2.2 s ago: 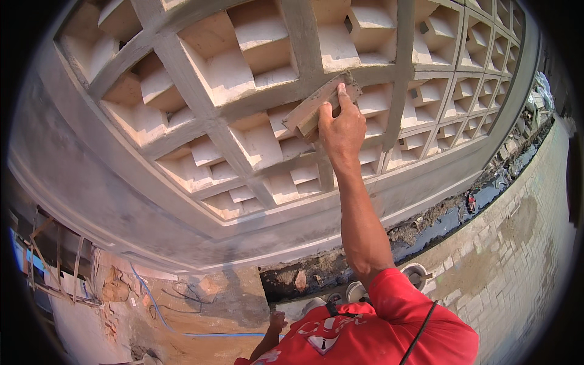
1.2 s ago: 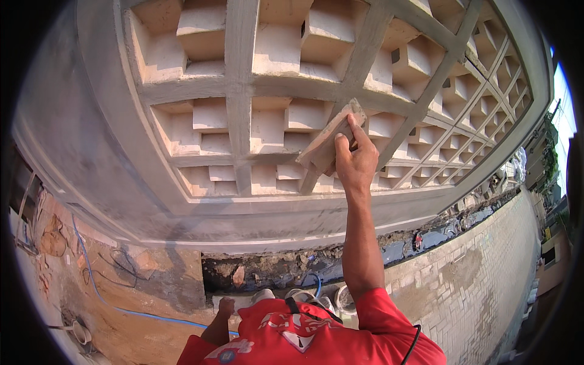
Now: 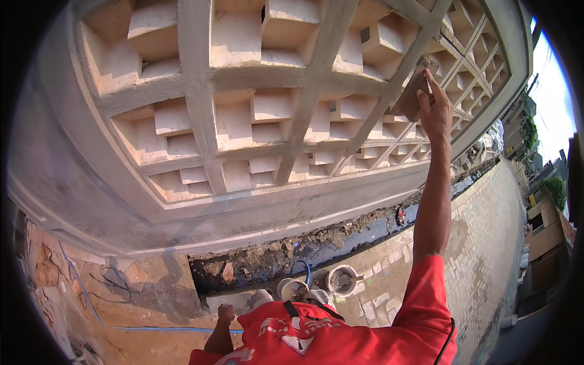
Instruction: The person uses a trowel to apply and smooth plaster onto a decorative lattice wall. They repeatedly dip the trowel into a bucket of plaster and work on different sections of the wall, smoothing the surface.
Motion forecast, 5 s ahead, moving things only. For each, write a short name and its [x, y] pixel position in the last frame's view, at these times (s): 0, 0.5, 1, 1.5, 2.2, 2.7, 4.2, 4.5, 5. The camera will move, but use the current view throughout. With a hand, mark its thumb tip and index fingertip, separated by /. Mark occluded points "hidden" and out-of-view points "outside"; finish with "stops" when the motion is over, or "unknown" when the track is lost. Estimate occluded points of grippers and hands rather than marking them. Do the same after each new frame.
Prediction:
rectangular plastering trowel with wooden handle: [415, 89] [349, 160] [369, 276] [320, 300] [298, 296] [343, 288] [331, 285] [340, 284] [354, 279]
left hand: [232, 305]/[231, 305] [242, 320]/[237, 315] [282, 330]/[277, 330] [287, 332]/[281, 328] [281, 330]/[276, 324] [283, 327]/[278, 321] [286, 320]/[280, 316] [287, 322]/[283, 317] [291, 318]/[285, 312]
right hand: [420, 95]/[425, 75] [353, 167]/[355, 150] [375, 271]/[369, 269] [325, 300]/[324, 295] [304, 297]/[302, 293] [349, 286]/[347, 286] [338, 282]/[335, 282] [347, 283]/[344, 282] [364, 279]/[351, 269]

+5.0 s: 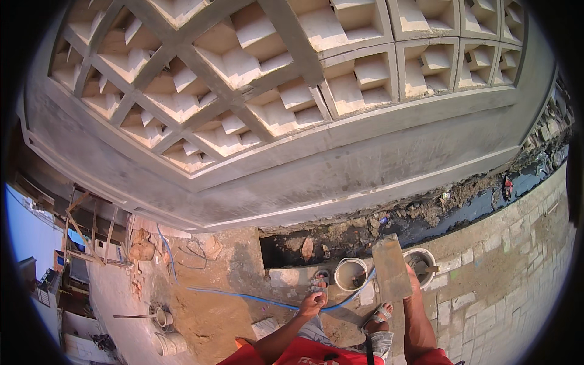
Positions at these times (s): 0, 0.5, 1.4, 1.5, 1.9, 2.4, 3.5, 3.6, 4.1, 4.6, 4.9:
rectangular plastering trowel with wooden handle: [391, 268] [268, 135] [276, 129] [274, 124] [236, 123] [273, 121] [242, 139] [266, 121] [268, 112] [308, 159] [334, 141]
left hand: [323, 302]/[319, 293] [261, 286]/[259, 283] [242, 266]/[243, 264] [241, 262]/[242, 261] [241, 260]/[241, 258] [242, 253]/[242, 252] [243, 255]/[243, 254] [244, 256]/[245, 254] [240, 259]/[240, 258] [240, 258]/[241, 256] [240, 254]/[240, 253]
right hand: [401, 272]/[394, 254] [277, 151]/[272, 118] [276, 135]/[284, 108] [276, 127]/[289, 101] [237, 125]/[255, 104] [269, 116]/[285, 97] [241, 137]/[254, 115] [265, 121]/[275, 94] [273, 111]/[275, 88] [323, 156]/[313, 142] [345, 142]/[344, 125]

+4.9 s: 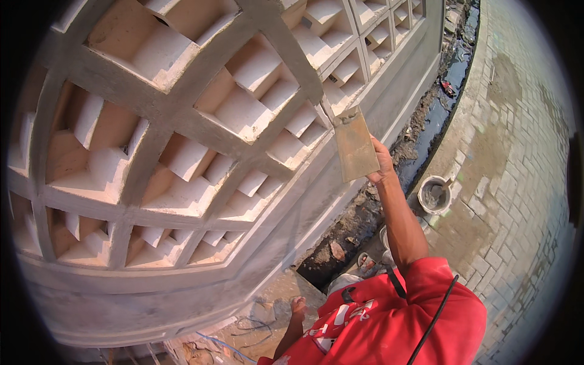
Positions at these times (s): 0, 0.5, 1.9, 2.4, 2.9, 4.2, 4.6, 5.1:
rectangular plastering trowel with wooden handle: [355, 144] [307, 137] [324, 146] [324, 132] [313, 128] [342, 144] [315, 142] [320, 157]
left hand: [305, 297]/[302, 296] [325, 291]/[322, 287] [333, 300]/[329, 297] [327, 296]/[326, 294] [331, 293]/[329, 291] [334, 291]/[331, 289] [335, 301]/[334, 299] [335, 290]/[333, 289]
right hand: [367, 139]/[352, 127] [314, 136]/[320, 120] [330, 145]/[329, 125] [328, 135]/[327, 117] [320, 132]/[320, 112] [350, 140]/[343, 125] [320, 141]/[325, 125] [329, 154]/[327, 137]

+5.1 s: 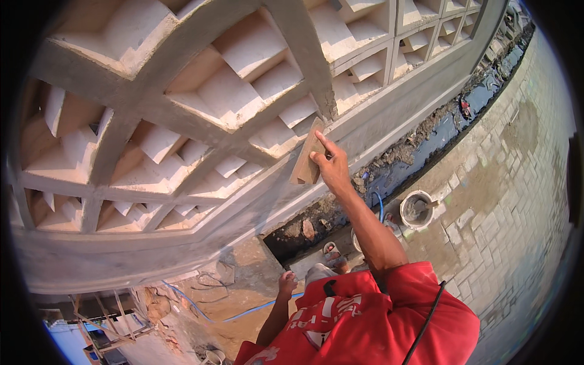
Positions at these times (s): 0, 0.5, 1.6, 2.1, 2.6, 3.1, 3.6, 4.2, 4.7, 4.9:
rectangular plastering trowel with wooden handle: [308, 152] [348, 132] [339, 141] [303, 139] [300, 152] [317, 120] [317, 120] [359, 130] [346, 123] [346, 121]
left hand: [294, 275]/[292, 273] [304, 275]/[303, 273] [299, 275]/[298, 273] [295, 283]/[295, 281] [290, 277]/[288, 273] [290, 279]/[290, 277] [290, 270]/[288, 267] [294, 271]/[293, 269] [297, 288]/[296, 285] [298, 287]/[297, 284]
right hand: [319, 153]/[323, 132] [358, 125]/[347, 120] [348, 136]/[343, 117] [312, 141]/[318, 120] [312, 146]/[317, 124] [322, 125]/[328, 103] [322, 135]/[320, 109] [368, 125]/[358, 115] [355, 115]/[344, 105] [355, 114]/[345, 103]

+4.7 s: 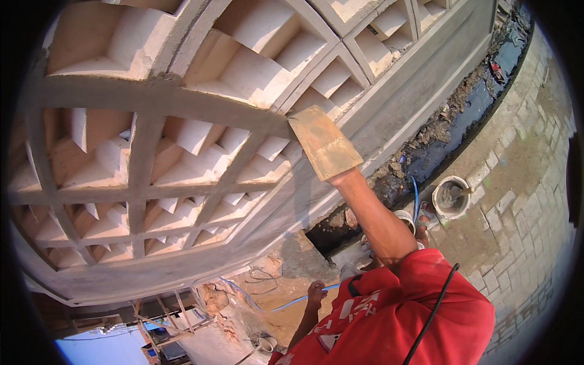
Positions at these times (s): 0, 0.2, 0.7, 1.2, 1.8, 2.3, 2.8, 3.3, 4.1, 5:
rectangular plastering trowel with wooden handle: [324, 143] [322, 144] [304, 150] [344, 167] [303, 161] [308, 159] [288, 163] [365, 220] [398, 233] [451, 201]
left hand: [322, 284]/[322, 281] [323, 283]/[323, 281] [321, 278]/[321, 276] [319, 278]/[320, 276] [320, 281]/[320, 279] [316, 272]/[317, 271] [319, 277]/[320, 274] [335, 261]/[334, 258] [370, 279]/[360, 275] [376, 278]/[367, 273]
right hand: [333, 133]/[319, 125] [331, 133]/[317, 125] [319, 145]/[308, 133] [355, 160]/[341, 148] [307, 163]/[313, 140] [311, 162]/[317, 140] [299, 167]/[303, 146] [369, 215]/[366, 204] [396, 232]/[399, 225] [454, 196]/[454, 196]

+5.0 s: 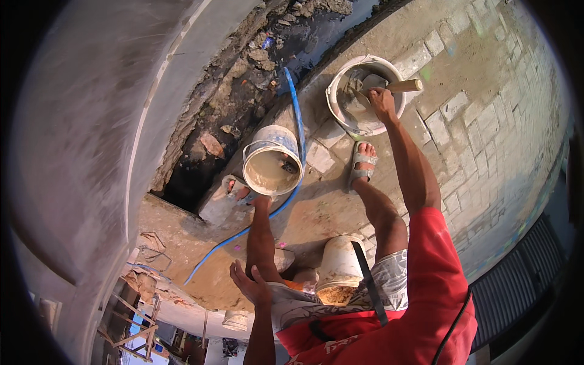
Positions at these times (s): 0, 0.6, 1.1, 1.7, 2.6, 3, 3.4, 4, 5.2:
rectangular plastering trowel with wooden handle: [367, 100] [352, 105] [365, 107] [384, 185] hidden hidden hidden hidden hidden
right hand: [373, 92]/[371, 91] [359, 94]/[359, 94] [367, 98]/[364, 92] [403, 165]/[371, 144] unknown

